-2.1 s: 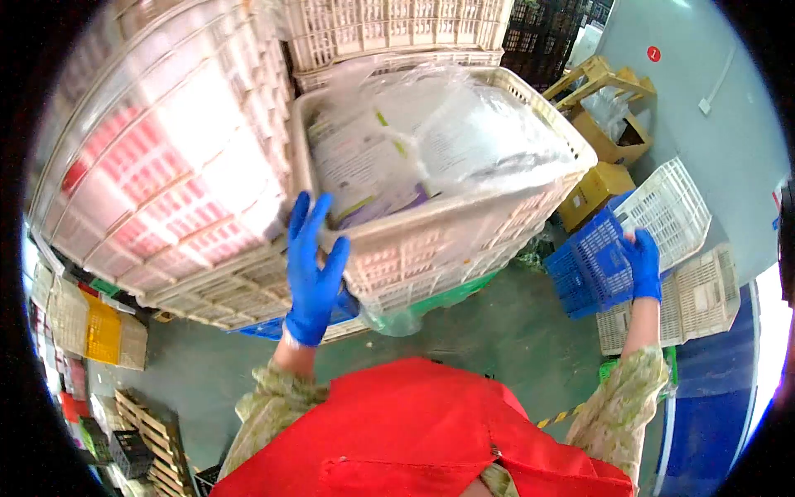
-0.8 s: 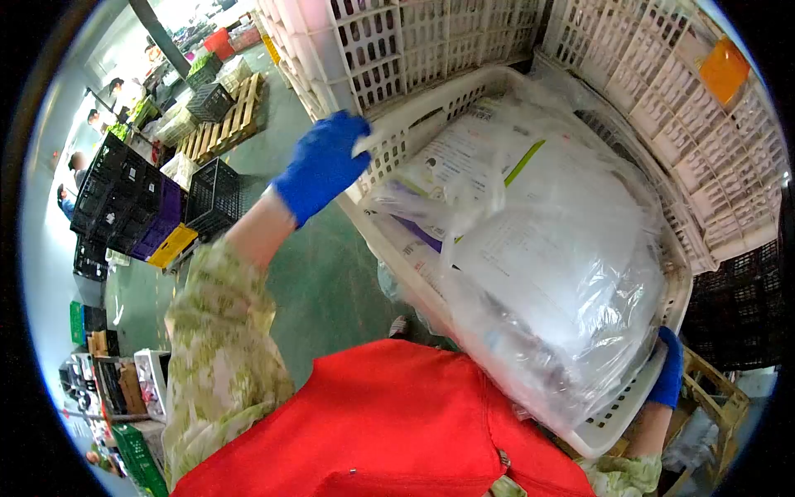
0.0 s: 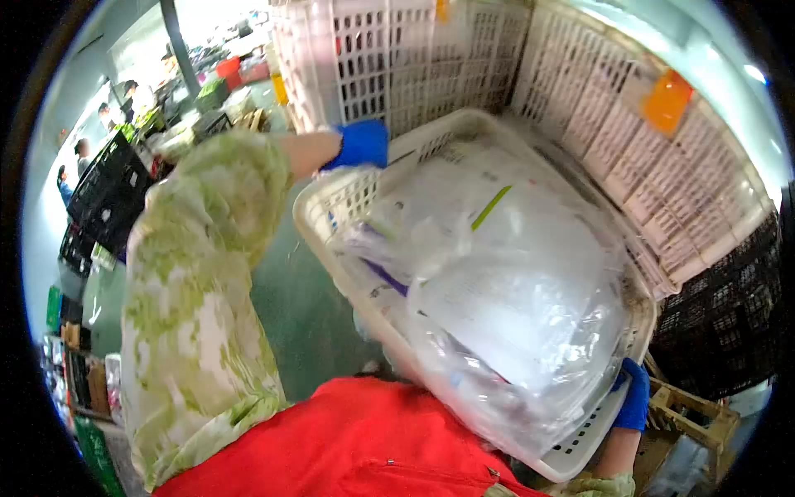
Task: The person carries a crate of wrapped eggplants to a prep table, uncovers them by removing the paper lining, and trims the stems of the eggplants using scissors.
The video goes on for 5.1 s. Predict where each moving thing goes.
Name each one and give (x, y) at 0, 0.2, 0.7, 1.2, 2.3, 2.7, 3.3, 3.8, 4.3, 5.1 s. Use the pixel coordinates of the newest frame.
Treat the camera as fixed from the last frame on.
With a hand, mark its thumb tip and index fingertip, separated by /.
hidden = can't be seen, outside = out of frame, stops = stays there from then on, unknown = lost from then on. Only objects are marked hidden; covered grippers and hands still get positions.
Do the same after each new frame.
white plastic crate of eggplants: (484, 280) (476, 287) (487, 278) (472, 299) (477, 296) (418, 269) (264, 332) (173, 274) (170, 195) (205, 124)
clear plastic liner bag: (497, 283) (485, 284) (489, 273) (479, 294) (471, 305) (414, 282) (264, 327) (182, 284) (174, 214) (207, 138)
white, green and purple flyer: (478, 255) (471, 261) (474, 258) (471, 287) (460, 316) (398, 286) (258, 336) (178, 296) (169, 224) (200, 146)
left hand: (384, 158)/(377, 151) (385, 174)/(378, 162) (383, 180)/(380, 160) (372, 209)/(367, 191) (349, 260)/(349, 267) (266, 284)/(269, 280) (172, 367)/(173, 365) (124, 326)/(127, 329) (129, 234)/(131, 237) (172, 127)/(174, 128)
right hand: (634, 359)/(629, 359) (627, 352)/(623, 348) (620, 355)/(622, 352) (639, 370)/(637, 369) (629, 283)/(624, 278) (581, 231)/(576, 228) (326, 249)/(330, 249) (211, 193)/(213, 193) (202, 130)/(203, 134) (239, 82)/(239, 84)

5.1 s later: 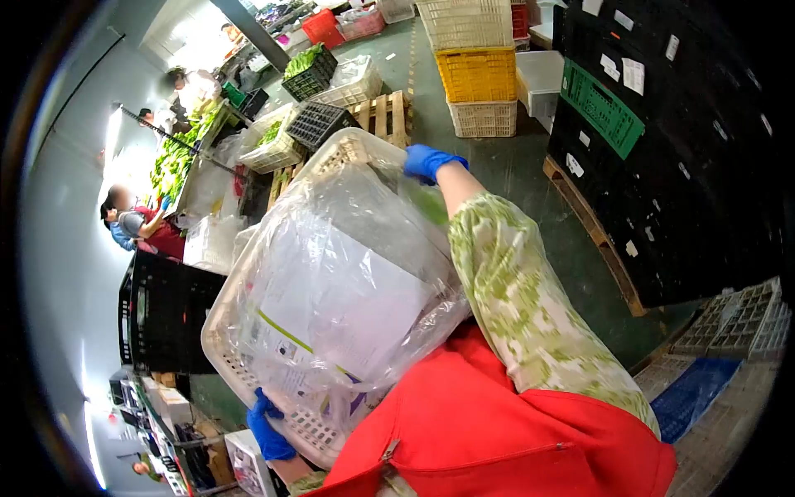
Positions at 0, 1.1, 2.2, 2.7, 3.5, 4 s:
white plastic crate of eggplants: (333, 298) (324, 83) (335, 65) (335, 52) (334, 37) (346, 22)
clear plastic liner bag: (342, 292) (330, 81) (338, 62) (338, 52) (337, 36) (349, 22)
white, green and purple flyer: (329, 311) (324, 86) (338, 67) (336, 54) (335, 37) (348, 22)
left hand: (261, 396)/(267, 396) (277, 125)/(279, 127) (299, 90)/(297, 95) (297, 67)/(294, 71) (307, 46)/(305, 51) (325, 23)/(323, 26)
right hand: (408, 169)/(404, 168) (351, 49)/(351, 53) (362, 41)/(364, 42) (367, 38)/(368, 39) (354, 25)/(354, 27) (363, 18)/(363, 20)

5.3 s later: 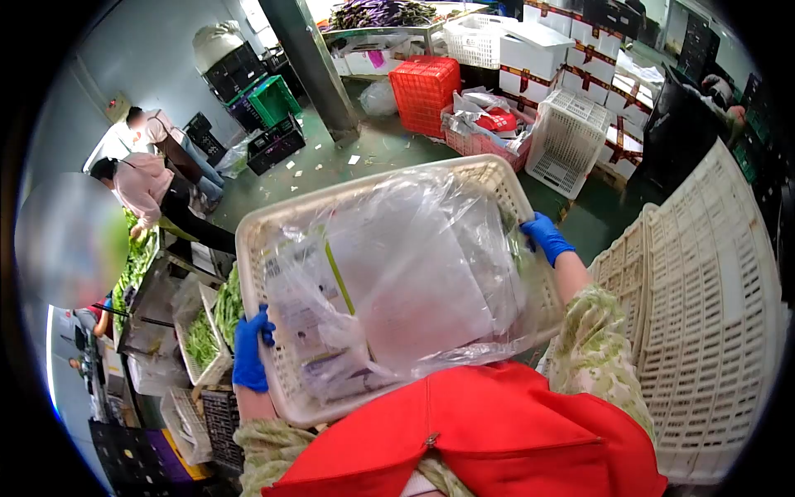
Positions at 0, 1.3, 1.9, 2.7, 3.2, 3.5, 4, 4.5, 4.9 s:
white plastic crate of eggplants: (397, 286) (416, 79) (418, 48) (424, 62) stops
clear plastic liner bag: (400, 280) (418, 83) (421, 53) (425, 64) (420, 49) (417, 46) (424, 61) (429, 60) (433, 61)
white, green and purple flyer: (385, 288) (401, 71) (405, 42) (412, 49) stops
left hand: (262, 314)/(264, 307) (346, 58)/(348, 61) (365, 31)/(365, 33) (383, 36)/(384, 39) (392, 36)/(395, 31) (371, 33)/(374, 31) (349, 43)/(350, 42) (410, 29)/(414, 24) (413, 18)/(413, 18)
right hand: (518, 224)/(520, 220) (485, 58)/(488, 59) (470, 31)/(473, 32) (469, 39)/(471, 41) (433, 17)/(437, 14) (390, 39)/(394, 40) (487, 50)/(494, 53) (473, 31)/(477, 30) (488, 35)/(492, 37)

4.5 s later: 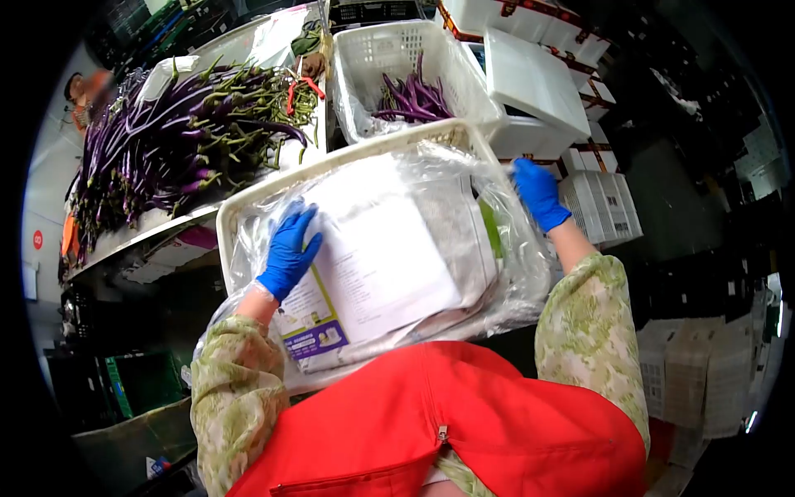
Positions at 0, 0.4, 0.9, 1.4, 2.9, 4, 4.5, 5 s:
clear plastic liner bag: (385, 255) (361, 241) (381, 257) (392, 252) (381, 248) stops
white, green and purple flyer: (360, 261) (360, 261) (360, 261) (360, 261) (333, 271) (453, 163) (659, 296) (555, 252)
left hand: (316, 236)/(314, 210) (259, 157)/(257, 152) (204, 196)/(217, 190) (234, 300)/(234, 290) (400, 339)/(360, 284) (676, 330)/(725, 327) (702, 231)/(707, 218) (567, 219)/(563, 208)
right hand: (514, 172)/(516, 163) (468, 115)/(474, 115) (524, 210)/(520, 215) (577, 202)/(575, 200) (375, 294)/(395, 253) (633, 103)/(621, 46) (696, 296)/(705, 292) (558, 266)/(572, 264)

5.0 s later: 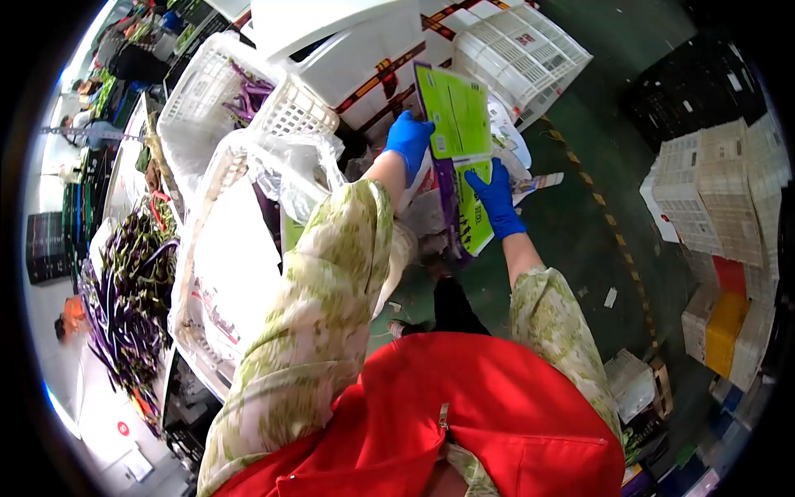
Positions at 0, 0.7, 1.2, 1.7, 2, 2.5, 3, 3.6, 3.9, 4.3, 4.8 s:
large newspaper sheets: (242, 273) (260, 289) (234, 279) (224, 257) (167, 271) (233, 177) (339, 375) (566, 204) (598, 282) (548, 165) (502, 161)
torn newspaper strip: hidden hidden hidden hidden hidden hidden (173, 356) (193, 285) (150, 285) (207, 427) (255, 429)
left hand: (431, 119)/(423, 107) (268, 361)/(222, 334) (226, 355)/(181, 339) (170, 287)/(168, 279) (100, 342)/(84, 324) (218, 355)/(203, 346) (296, 452)/(284, 451) (202, 268)/(186, 247) (127, 278)/(128, 270) (204, 444)/(194, 437) (276, 410)/(240, 395)
right hand: (469, 175)/(492, 157) (284, 346)/(231, 325) (191, 274)/(184, 279) (189, 287)/(159, 279) (121, 293)/(122, 295) (171, 215)/(171, 194) (305, 386)/(292, 376) (484, 264)/(478, 232) (589, 292)/(585, 280) (524, 176)/(520, 171) (464, 194)/(456, 191)

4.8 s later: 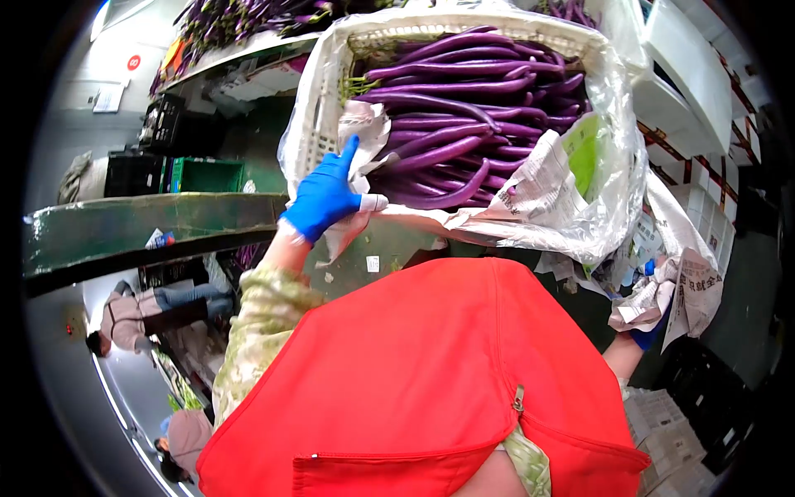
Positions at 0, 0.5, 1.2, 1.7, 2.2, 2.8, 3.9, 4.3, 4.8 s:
large newspaper sheets: (671, 280) (606, 373) (647, 371) (682, 399) (662, 337) (627, 379) (580, 217) (562, 216) (588, 212)
torn newspaper strip: (354, 186) (374, 188) (618, 348) (651, 338) (617, 277) hidden hidden hidden hidden
folded green and purple flyer: (583, 152) (583, 152) (583, 152) (583, 152) (592, 187) (738, 264) (602, 242) (592, 243) (625, 229)
left hand: (381, 195)/(359, 141) (364, 189)/(374, 181) (663, 317)/(674, 314) (668, 298)/(702, 272) (614, 182)/(615, 175) (679, 378)/(681, 373) (552, 272)/(550, 264) (508, 273)/(502, 271) (528, 283)/(525, 281)
right hand: (665, 272)/(661, 264) (613, 347)/(606, 347) (647, 333)/(642, 330) (665, 364)/(663, 359) (651, 357)/(649, 350) (641, 375)/(640, 367) (569, 221)/(576, 211) (561, 217)/(569, 211) (600, 241)/(604, 235)

